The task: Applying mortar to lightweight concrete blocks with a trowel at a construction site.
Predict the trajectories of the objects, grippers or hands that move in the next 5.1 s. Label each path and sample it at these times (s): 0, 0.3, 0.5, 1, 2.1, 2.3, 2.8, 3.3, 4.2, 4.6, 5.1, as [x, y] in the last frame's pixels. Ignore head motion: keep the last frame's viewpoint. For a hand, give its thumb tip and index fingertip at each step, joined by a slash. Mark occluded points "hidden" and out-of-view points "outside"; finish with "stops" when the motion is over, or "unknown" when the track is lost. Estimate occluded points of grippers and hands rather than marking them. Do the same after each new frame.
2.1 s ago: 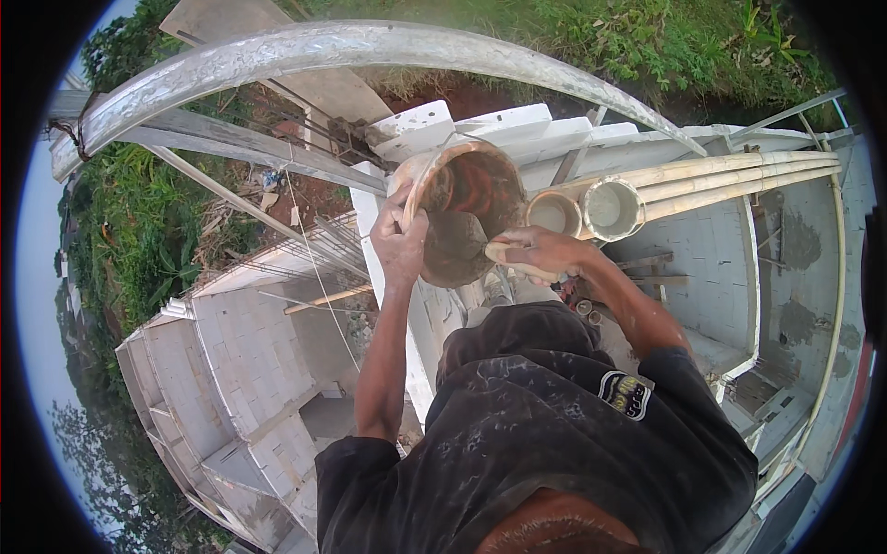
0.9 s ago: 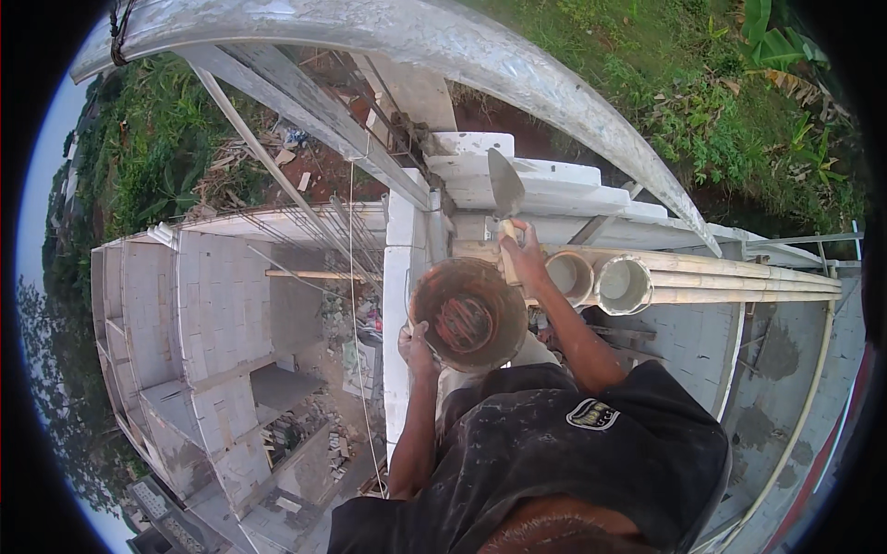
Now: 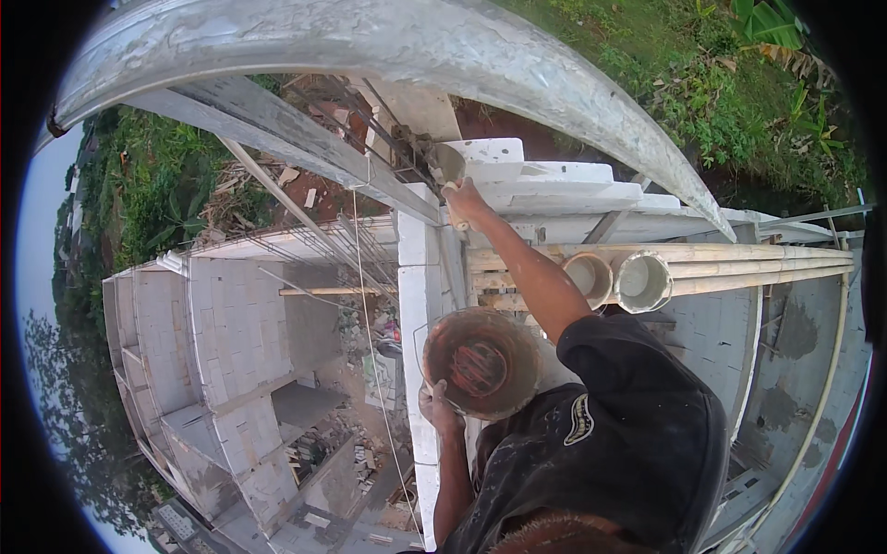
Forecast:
mortar-stained orange bucket: [481, 364] [488, 368] [485, 369] [485, 371] [484, 367] [485, 368] [485, 374] [488, 362] [500, 266] [495, 261] [498, 247]
wooden-handled trowel: [449, 175] [444, 161] [447, 189] [454, 190] [444, 162] [451, 157] [465, 181] [461, 176] [522, 252] [518, 242] [497, 246]
left hand: [443, 383]/[439, 378] [447, 382]/[442, 372] [446, 384]/[442, 375] [448, 388]/[444, 385] [451, 386]/[443, 374] [450, 385]/[442, 373] [451, 389]/[444, 377] [453, 377]/[445, 363] [448, 268]/[444, 278] [437, 264]/[434, 275] [431, 255]/[425, 260]
right hand: [444, 190]/[455, 184] [441, 188]/[452, 180] [460, 217]/[466, 196] [473, 227]/[475, 208] [464, 165]/[454, 155] [483, 168]/[471, 157] [498, 218]/[484, 194] [494, 214]/[494, 190] [550, 331]/[550, 299] [551, 313]/[547, 280] [545, 310]/[538, 279]

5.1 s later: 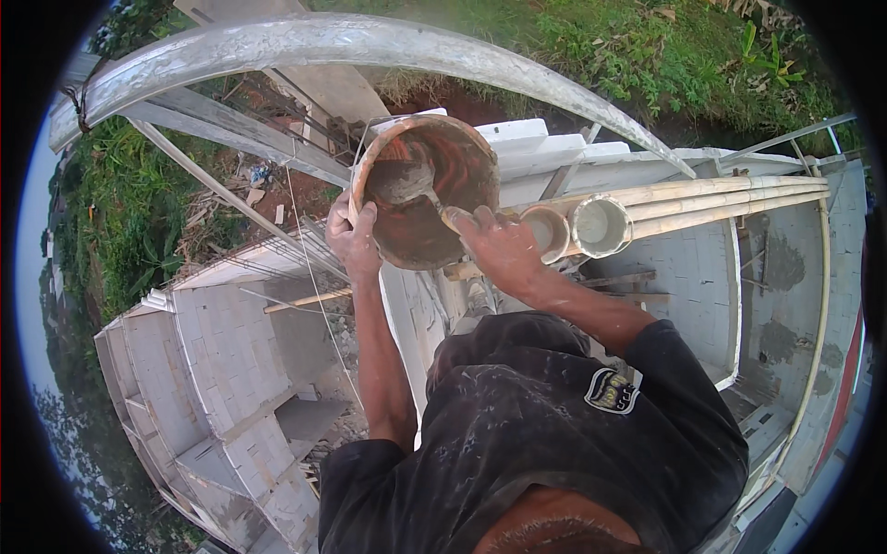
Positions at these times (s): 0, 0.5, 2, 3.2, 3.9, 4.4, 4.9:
mortar-stained orange bucket: [425, 191] [430, 193] [436, 303] [478, 272] [512, 296] [690, 420] [668, 415]
wooden-handled trowel: [423, 190] [432, 179] [472, 168] [523, 207] [586, 300] [670, 487] [571, 401]
left hand: [366, 207]/[362, 212] [368, 203]/[364, 216] [406, 331]/[402, 332] [481, 264]/[482, 239] [574, 173]/[587, 134] [511, 226]/[519, 185] [498, 230]/[510, 192]
right hand: [480, 242]/[466, 213] [500, 235]/[476, 209] [482, 228]/[487, 208] [520, 280]/[538, 251] [559, 290]/[559, 295] [667, 451]/[657, 463] [549, 390]/[550, 397]

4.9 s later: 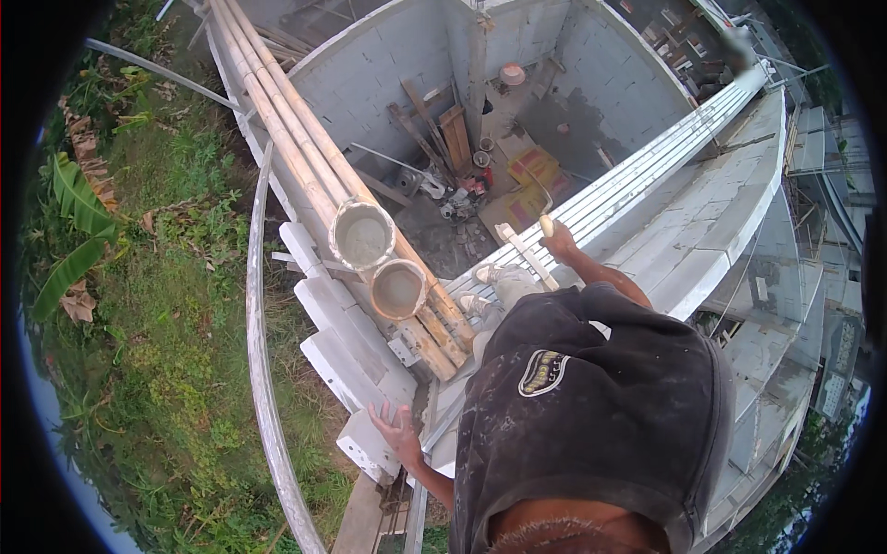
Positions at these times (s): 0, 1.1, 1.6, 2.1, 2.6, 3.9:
wooden-handled trowel: [545, 205] [501, 259] [439, 317] [413, 389] [411, 390] [394, 464]
left hand: [404, 410]/[371, 404] [457, 386]/[446, 390] [485, 431]/[487, 444] [479, 450]/[485, 459] stops
right hand: [541, 239]/[549, 229] [530, 278]/[532, 268] [462, 318]/[442, 302] [424, 376]/[408, 368] [409, 381]/[412, 372] [401, 471]/[400, 465]

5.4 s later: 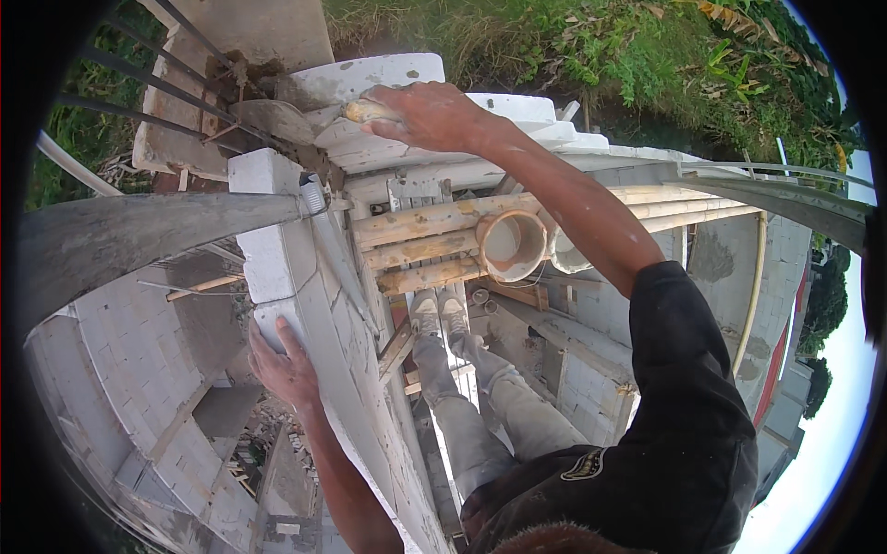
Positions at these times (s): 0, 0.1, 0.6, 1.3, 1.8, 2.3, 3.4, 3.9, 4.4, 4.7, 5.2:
wooden-handled trowel: [312, 120] [311, 128] [314, 135] [325, 162] [314, 161] [308, 161] [307, 105] [373, 108] [312, 105] [353, 95] [303, 117]
right hand: [374, 133]/[384, 108] [368, 143]/[378, 122] [367, 150]/[373, 122] [367, 176]/[375, 146] [348, 171]/[342, 144] [342, 169]/[336, 152] [354, 142]/[363, 102] [394, 154]/[404, 130] [335, 155]/[357, 119] [322, 170]/[338, 138] [324, 164]/[336, 134]

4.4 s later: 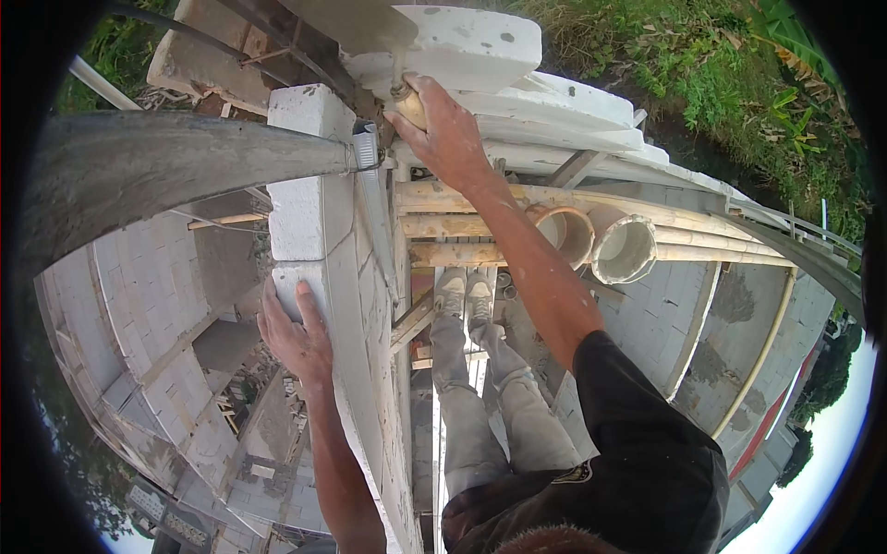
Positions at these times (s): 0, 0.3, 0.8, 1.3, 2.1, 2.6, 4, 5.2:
wooden-handled trowel: [385, 44] [434, 43] [370, 57] [419, 164] [406, 151] [413, 182] [405, 87] [395, 142]
left hand: [300, 288]/[272, 279] [300, 290]/[270, 281] [300, 291]/[269, 282] [295, 296]/[265, 287] [288, 301]/[257, 294] [285, 301]/[255, 293] [296, 297]/[266, 289] [286, 308]/[252, 305]
right hand: [402, 106]/[435, 71] [383, 121]/[407, 89] [385, 113]/[405, 83] [443, 217]/[458, 190] [407, 156]/[407, 184] [441, 186]/[441, 208] [379, 61]/[371, 93] [395, 155]/[403, 173]

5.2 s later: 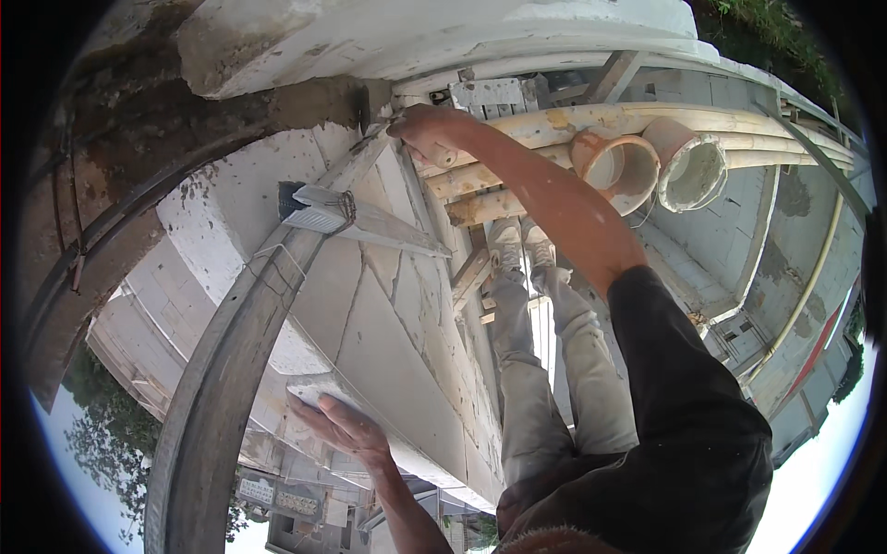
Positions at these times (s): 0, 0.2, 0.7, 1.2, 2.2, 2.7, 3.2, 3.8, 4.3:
wooden-handled trowel: [385, 111] [388, 113] [343, 138] [387, 119] outside hidden hidden [161, 88] hidden
left hand: [320, 398]/[288, 384] [319, 395]/[289, 380] [316, 389]/[286, 374] [317, 385]/[287, 369] [330, 361]/[296, 351] [329, 345]/[292, 335] [482, 391]/[431, 383] unknown
right hand: [390, 129]/[409, 144] [390, 139]/[408, 163] [355, 195]/[388, 209] [435, 178]/[432, 165] [318, 144]/[353, 37] [506, 398]/[622, 55] [250, 352]/[244, 111] [327, 258]/[315, 98] [159, 319]/[148, 19]

